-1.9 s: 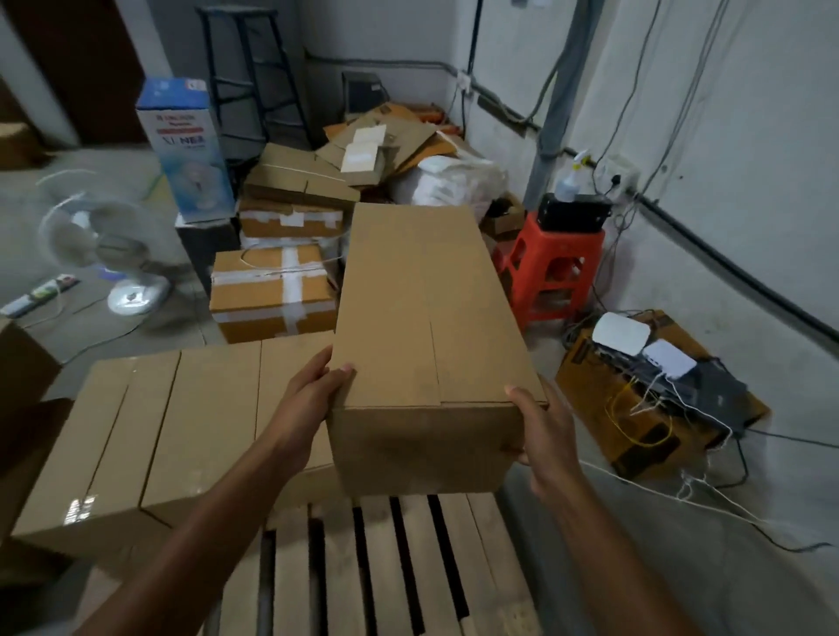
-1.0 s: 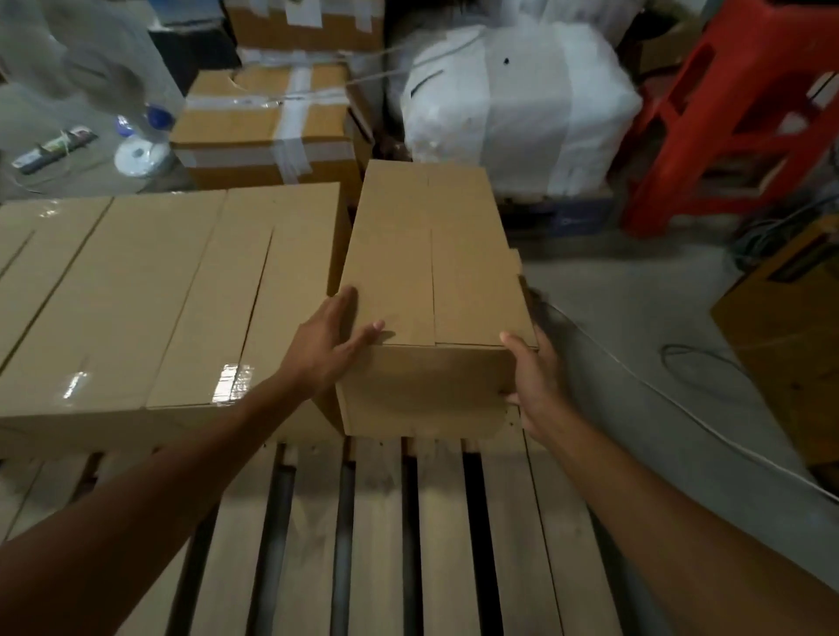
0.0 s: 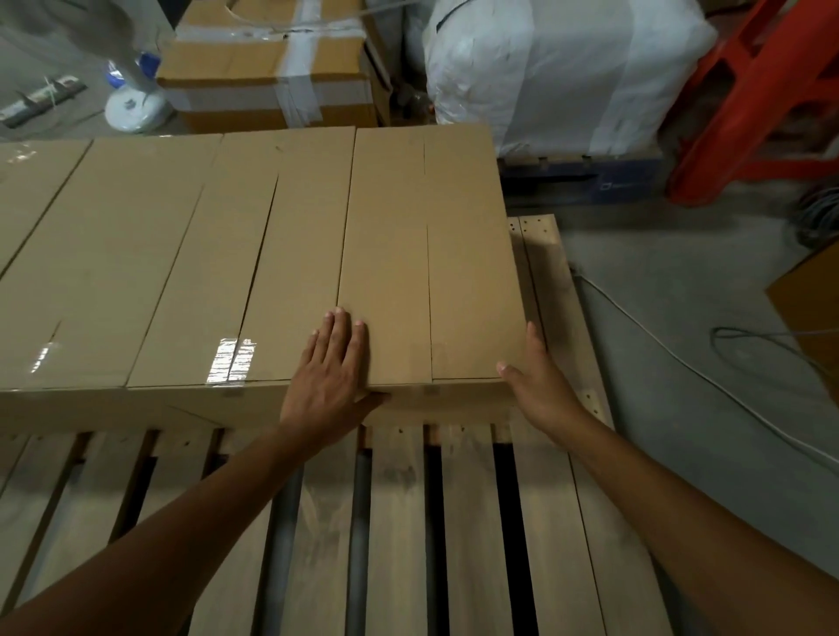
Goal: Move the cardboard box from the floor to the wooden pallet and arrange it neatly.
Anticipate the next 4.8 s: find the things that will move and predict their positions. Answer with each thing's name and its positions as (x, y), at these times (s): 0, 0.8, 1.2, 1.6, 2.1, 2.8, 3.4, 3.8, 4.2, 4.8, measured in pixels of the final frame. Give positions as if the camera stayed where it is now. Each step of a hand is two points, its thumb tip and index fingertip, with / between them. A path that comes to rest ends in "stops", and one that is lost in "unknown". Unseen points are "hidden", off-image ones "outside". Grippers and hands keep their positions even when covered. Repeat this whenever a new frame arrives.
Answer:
left hand: (392, 394)/(357, 316) (386, 384)/(353, 324) (383, 395)/(352, 314) (293, 189)/(176, 37) unknown
right hand: (500, 363)/(530, 319) (476, 385)/(480, 314) (474, 379)/(480, 311) (424, 209)/(552, 54) unknown

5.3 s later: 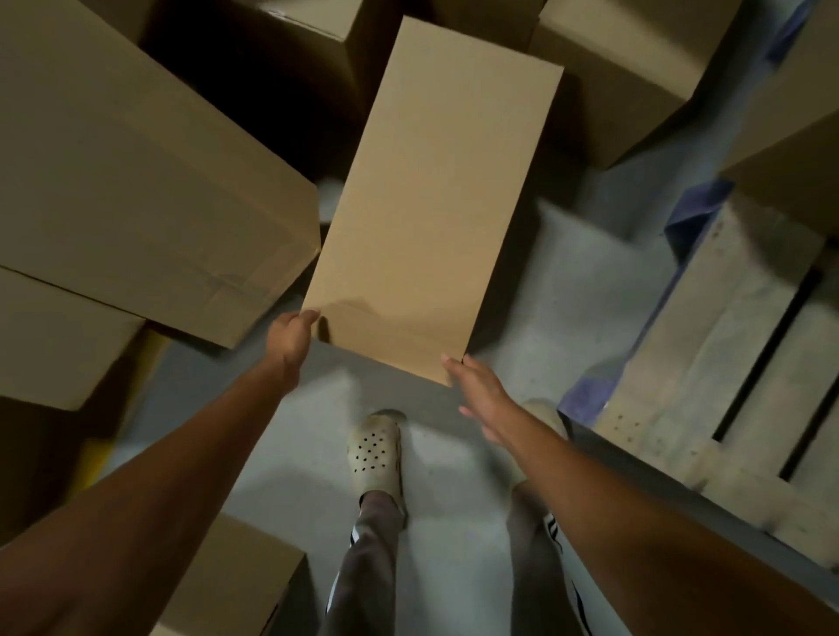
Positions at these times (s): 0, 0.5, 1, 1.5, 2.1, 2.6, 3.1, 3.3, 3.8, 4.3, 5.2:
long brown cardboard box: (433, 203) (435, 281) hidden hidden hidden hidden hidden hidden hidden hidden outside
left hand: (316, 313)/(314, 315) (209, 180)/(253, 162) unknown
right hand: (447, 354)/(463, 353) (556, 288)/(610, 223) unknown

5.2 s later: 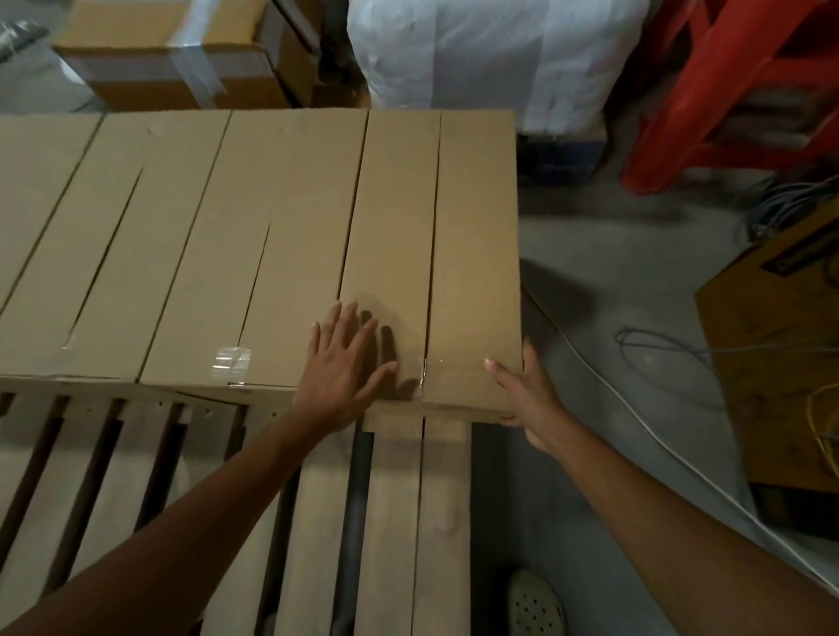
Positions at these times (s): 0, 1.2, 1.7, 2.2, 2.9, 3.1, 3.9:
long brown cardboard box: (433, 262) (426, 260) (419, 259) (420, 261) (419, 276) stops
left hand: (398, 363)/(375, 311) (370, 380)/(339, 317) (366, 394)/(338, 322) (367, 388)/(338, 322) (134, 267)/(129, 116) unknown
right hand: (485, 359)/(510, 336) (465, 320)/(503, 292) (459, 318)/(500, 292) (455, 322)/(505, 298) (325, 323)/(501, 142) unknown

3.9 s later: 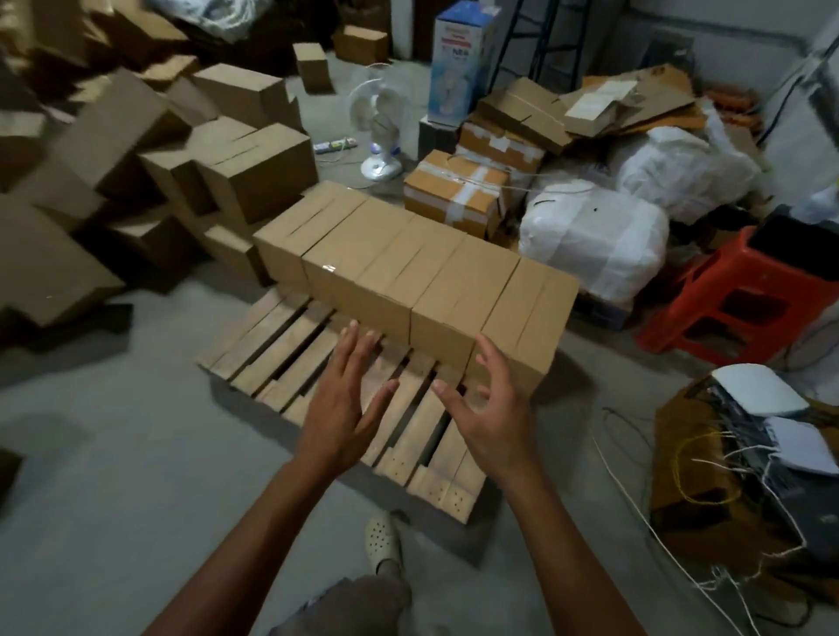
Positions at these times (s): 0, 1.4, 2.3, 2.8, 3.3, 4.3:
taped brown cardboard box: (50, 262) (50, 262) (50, 262) (50, 262) (34, 269) (82, 258)
left hand: (394, 379)/(373, 331) outside outside outside outside outside
right hand: (435, 378)/(480, 326) outside outside outside outside outside/(17, 178)

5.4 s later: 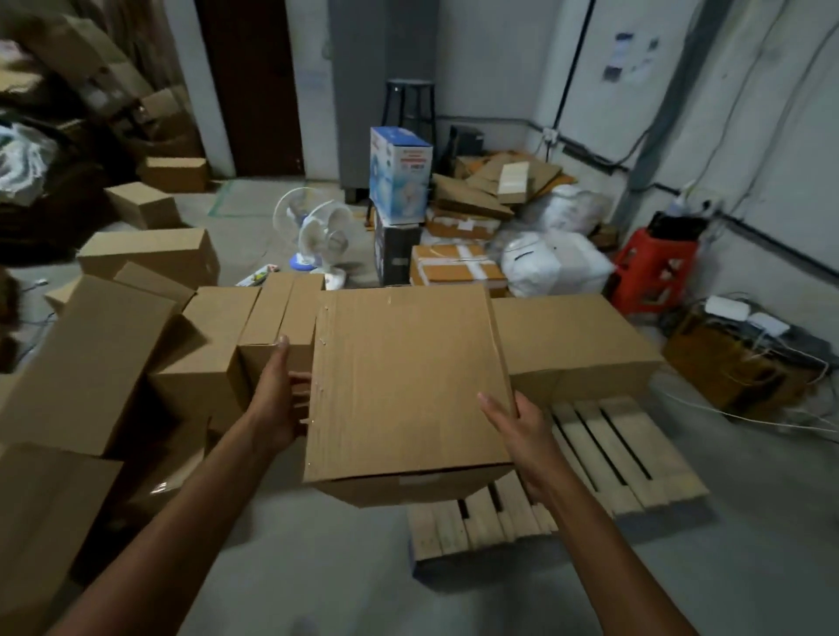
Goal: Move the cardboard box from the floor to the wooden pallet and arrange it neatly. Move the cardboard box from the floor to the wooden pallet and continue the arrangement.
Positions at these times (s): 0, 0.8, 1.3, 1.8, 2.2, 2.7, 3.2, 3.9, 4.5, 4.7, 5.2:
taped brown cardboard box: (409, 393) (444, 441) (443, 474) (426, 486) (422, 471) (420, 467) (421, 467) (425, 463) (433, 459) stops
left hand: (292, 337)/(326, 379) (404, 383)/(409, 400) (428, 488)/(418, 479) (409, 509)/(413, 509) (401, 491)/(405, 499) (403, 483)/(403, 495) (405, 483)/(401, 496) (411, 460)/(408, 465) (441, 376)/(412, 366) (448, 390)/(408, 379) (349, 464)/(312, 451)
right hand: (478, 394)/(479, 389) (514, 371)/(502, 404) (505, 467)/(503, 473) (490, 520)/(486, 519) (488, 512)/(481, 510) (484, 508)/(475, 501) (485, 509)/(478, 499) (473, 481)/(478, 470) (495, 379)/(496, 357) (505, 372)/(502, 349) (399, 415)/(393, 393)

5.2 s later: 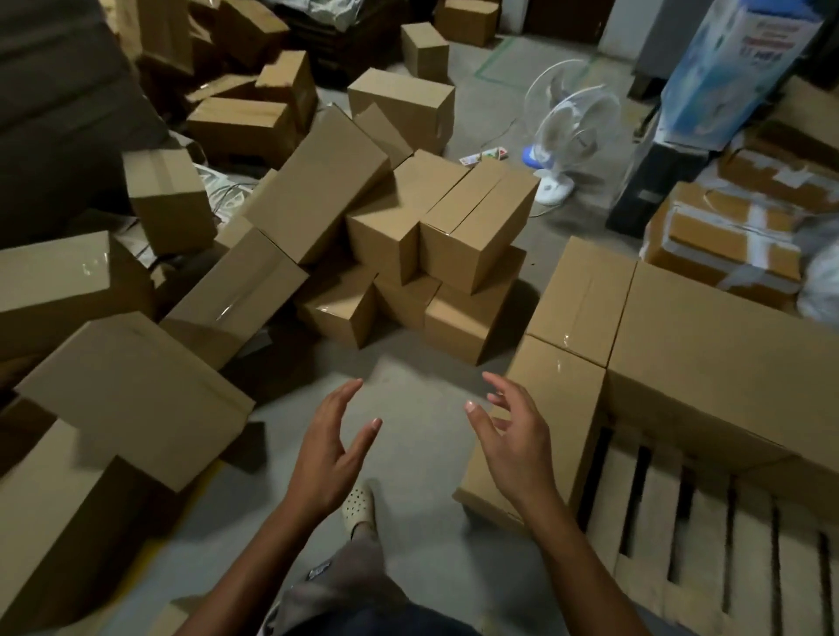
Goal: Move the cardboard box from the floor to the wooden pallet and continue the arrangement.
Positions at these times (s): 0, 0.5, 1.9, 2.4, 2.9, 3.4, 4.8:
brown cardboard box with center seam: (478, 220) (478, 220) (482, 212) (483, 221) (479, 203) (485, 202) (734, 505)
left hand: (378, 420)/(364, 378) (335, 243)/(335, 234) (438, 192)/(439, 202) (441, 202)/(438, 212) (448, 133)/(453, 144) (469, 92)/(481, 86) (772, 315)/(764, 333)
right hand: (471, 402)/(482, 371) (407, 268)/(420, 252) (479, 229)/(491, 242) (482, 234)/(495, 248) (501, 179)/(515, 182) (524, 123)/(562, 136) outside

